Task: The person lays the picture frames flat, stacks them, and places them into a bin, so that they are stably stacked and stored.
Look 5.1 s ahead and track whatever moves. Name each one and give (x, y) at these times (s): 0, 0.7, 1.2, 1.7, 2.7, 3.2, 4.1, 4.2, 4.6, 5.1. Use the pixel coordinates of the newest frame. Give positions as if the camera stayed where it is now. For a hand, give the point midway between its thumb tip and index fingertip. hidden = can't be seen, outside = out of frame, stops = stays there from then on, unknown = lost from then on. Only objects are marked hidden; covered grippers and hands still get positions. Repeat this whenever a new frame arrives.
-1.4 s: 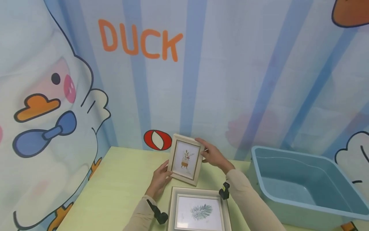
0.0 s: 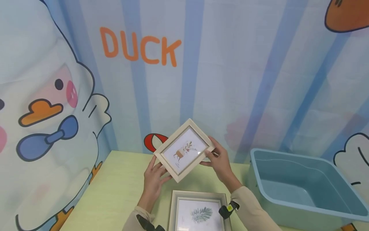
cream picture frame with potted plant print: (184, 151) (193, 164) (194, 180) (195, 190) (200, 197) (200, 205) (202, 205) (202, 205) (208, 198) (210, 195)
left hand: (162, 155) (166, 167) (167, 175) (167, 181) (179, 173) (178, 180) (181, 192) (180, 193) (178, 188) (179, 190)
right hand: (204, 141) (216, 160) (214, 175) (213, 171) (216, 192) (215, 195) (223, 195) (224, 196) (227, 194) (231, 192)

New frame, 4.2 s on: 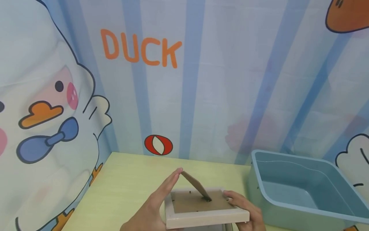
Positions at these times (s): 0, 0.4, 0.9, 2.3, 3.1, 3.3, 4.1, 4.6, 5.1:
cream picture frame with potted plant print: (204, 207) (209, 200) (211, 197) (196, 198) (197, 202) (197, 202) (202, 204) (202, 212) (201, 213)
left hand: (181, 195) (180, 190) (180, 192) (169, 174) (170, 174) (170, 171) (175, 186) (178, 195) (178, 195)
right hand: (225, 198) (229, 196) (233, 194) (224, 183) (224, 190) (226, 192) (229, 197) (226, 200) (224, 201)

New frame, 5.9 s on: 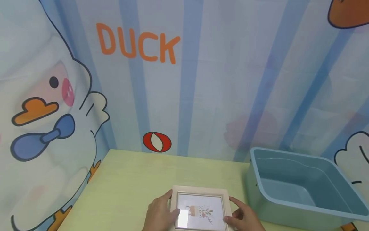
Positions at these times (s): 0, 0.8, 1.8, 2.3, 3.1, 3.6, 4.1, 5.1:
blue plastic bin: (304, 189) (304, 189) (304, 189) (304, 189) (304, 189) (303, 190) (294, 187) (242, 172)
left hand: (175, 192) (175, 193) (194, 198) (197, 203) stops
right hand: (223, 200) (222, 201) (222, 199) (241, 192) (313, 181) (324, 187) (321, 189) (269, 172)

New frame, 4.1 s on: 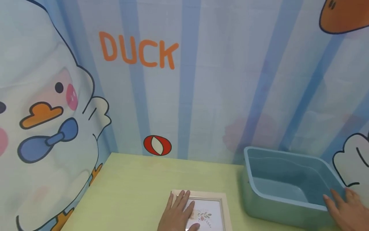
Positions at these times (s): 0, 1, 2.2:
blue plastic bin: (292, 188) (241, 174) (198, 162)
right hand: (320, 191) (267, 174) (224, 164)

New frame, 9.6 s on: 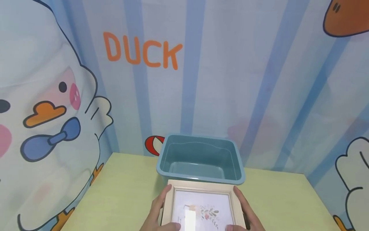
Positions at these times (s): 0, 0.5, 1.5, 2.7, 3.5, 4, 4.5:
cream picture frame with potted plant print: (203, 210) (204, 193) (207, 143) (205, 137) (202, 148) (200, 149) hidden
stack of picture frames with leaf print: hidden (203, 229) (204, 178) (203, 165) (200, 169) (199, 170) hidden
left hand: (175, 194) (174, 177) (180, 131) (184, 130) (184, 140) (183, 142) unknown
right hand: (227, 195) (228, 177) (229, 134) (222, 131) (217, 142) (216, 144) unknown

